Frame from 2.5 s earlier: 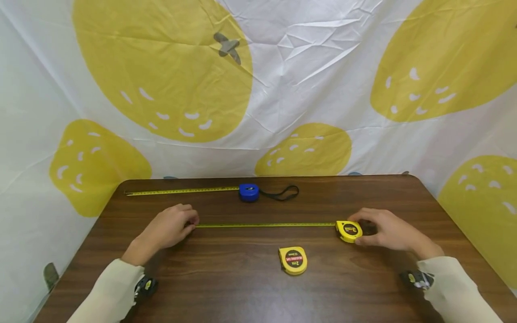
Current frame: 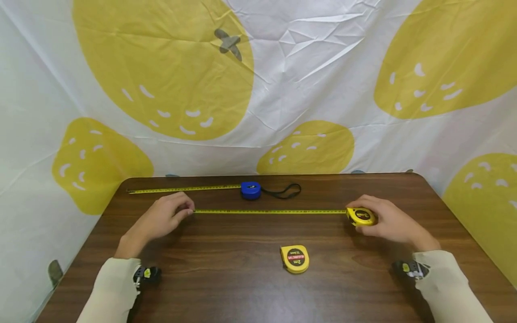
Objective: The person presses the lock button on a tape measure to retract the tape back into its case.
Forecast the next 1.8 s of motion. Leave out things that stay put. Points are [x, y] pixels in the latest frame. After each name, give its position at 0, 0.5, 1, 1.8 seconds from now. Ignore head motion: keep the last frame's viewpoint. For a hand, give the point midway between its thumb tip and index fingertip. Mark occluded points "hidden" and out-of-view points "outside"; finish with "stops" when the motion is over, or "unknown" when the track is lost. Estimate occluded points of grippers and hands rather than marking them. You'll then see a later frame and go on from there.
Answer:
yellow 3m tape measure with black label: [361, 216] [361, 209] [365, 200] [371, 193]
left hand: [200, 208] [194, 200] [192, 194] [190, 189]
right hand: [347, 215] [348, 208] [352, 199] [357, 192]

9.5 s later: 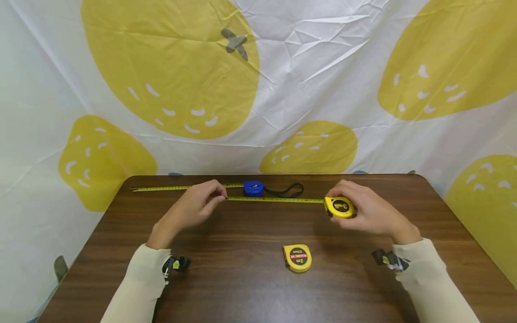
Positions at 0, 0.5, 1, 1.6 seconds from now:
yellow 3m tape measure with black label: [339, 207] [333, 209] [327, 210] [320, 214]
left hand: [230, 196] [233, 197] [238, 198] [246, 203]
right hand: [328, 207] [322, 209] [316, 210] [309, 214]

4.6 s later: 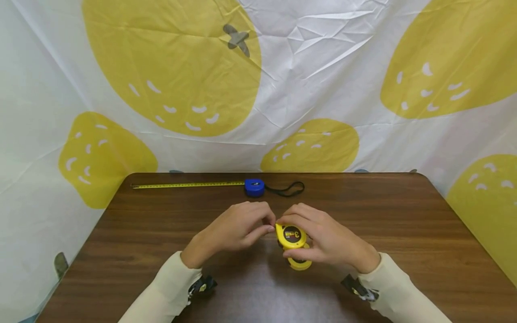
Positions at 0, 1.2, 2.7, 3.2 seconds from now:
yellow 3m tape measure with black label: [292, 235] [291, 236] [323, 223] [332, 234]
left hand: [275, 223] [277, 226] [239, 200] [223, 203]
right hand: [280, 234] [284, 235] [314, 224] [323, 234]

